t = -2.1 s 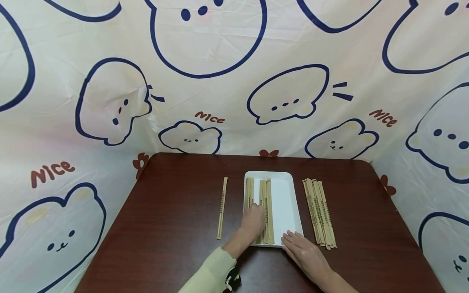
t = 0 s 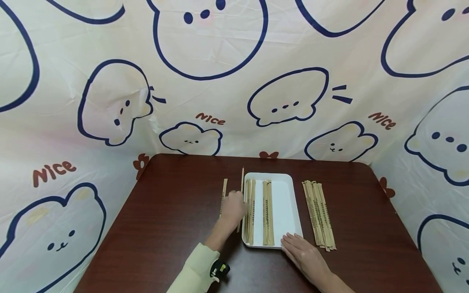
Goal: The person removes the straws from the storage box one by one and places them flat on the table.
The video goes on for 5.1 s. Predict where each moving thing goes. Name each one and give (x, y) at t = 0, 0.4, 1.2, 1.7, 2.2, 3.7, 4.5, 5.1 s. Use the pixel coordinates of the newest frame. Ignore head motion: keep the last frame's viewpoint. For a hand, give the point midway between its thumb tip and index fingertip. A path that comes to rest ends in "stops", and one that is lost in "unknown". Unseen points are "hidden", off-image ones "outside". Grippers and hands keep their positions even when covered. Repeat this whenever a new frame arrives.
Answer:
paper-wrapped straw: (240, 200) (230, 204) (223, 208) (220, 208) stops
left hand: (237, 205) (227, 207) (222, 210) (222, 209) (233, 205) (258, 218) (256, 216) (252, 210)

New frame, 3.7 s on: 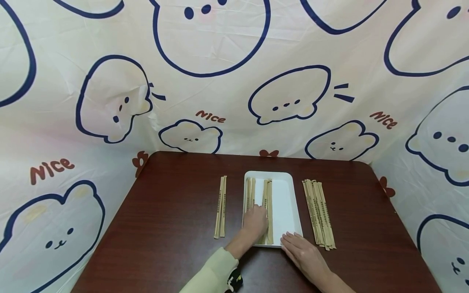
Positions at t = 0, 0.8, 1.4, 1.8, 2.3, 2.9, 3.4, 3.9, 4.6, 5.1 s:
paper-wrapped straw: (265, 212) (263, 210) (258, 207) (255, 206) (251, 204) (243, 198) (227, 197) (216, 201) stops
left hand: (258, 217) (256, 215) (252, 209) (249, 209) (245, 208) (236, 201) (223, 200) (211, 203) stops

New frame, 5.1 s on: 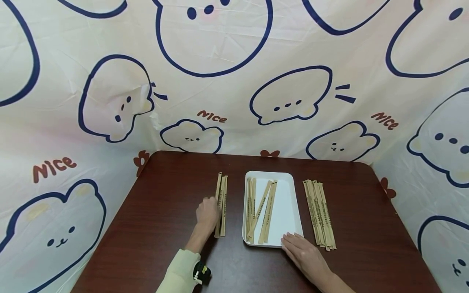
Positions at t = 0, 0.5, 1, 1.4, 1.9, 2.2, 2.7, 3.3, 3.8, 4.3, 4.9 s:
paper-wrapped straw: (259, 211) (259, 211) (259, 211) (259, 211) (259, 210) (259, 210) (259, 210) (255, 204) (236, 196) (218, 200) (217, 203)
left hand: (210, 206) (230, 197) (253, 203) (255, 209) (253, 214) (254, 213) (254, 213) (250, 208) (232, 200) (216, 203) (212, 206)

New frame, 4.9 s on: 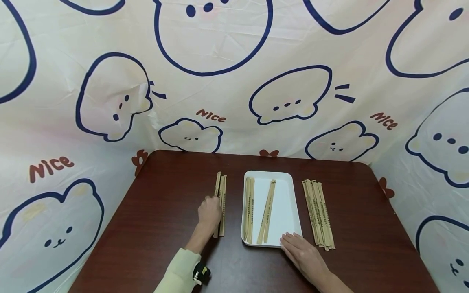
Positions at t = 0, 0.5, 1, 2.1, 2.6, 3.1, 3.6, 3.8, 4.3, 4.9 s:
paper-wrapped straw: (265, 212) (265, 212) (265, 212) (265, 212) (266, 212) (266, 212) (264, 209) (261, 206) (249, 197) (231, 195)
left hand: (211, 206) (212, 207) (212, 206) (248, 207) (257, 218) (257, 218) (256, 216) (253, 213) (242, 205) (225, 201)

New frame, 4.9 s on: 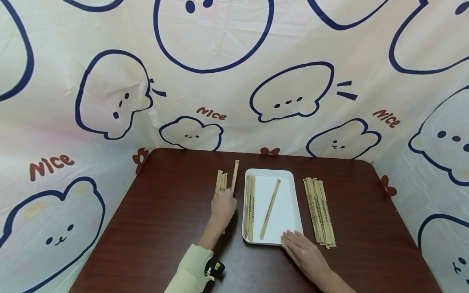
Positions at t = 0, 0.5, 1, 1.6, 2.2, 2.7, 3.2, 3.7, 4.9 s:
paper-wrapped straw: (232, 193) (221, 195) (217, 197) stops
paper-wrapped straw: (270, 208) (270, 208) (270, 208) (270, 208) (270, 208) (270, 208) (270, 208) (271, 208) (260, 199)
left hand: (226, 199) (217, 201) (212, 202) (211, 204) (214, 203) (238, 197) (258, 212) (260, 220) (250, 211)

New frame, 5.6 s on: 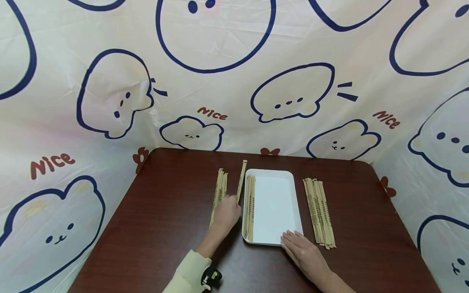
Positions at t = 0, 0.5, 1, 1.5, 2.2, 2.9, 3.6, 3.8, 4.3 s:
paper-wrapped straw: (238, 195) (227, 198) stops
left hand: (231, 208) (221, 210) (219, 212) (219, 210) (245, 203) (251, 211) stops

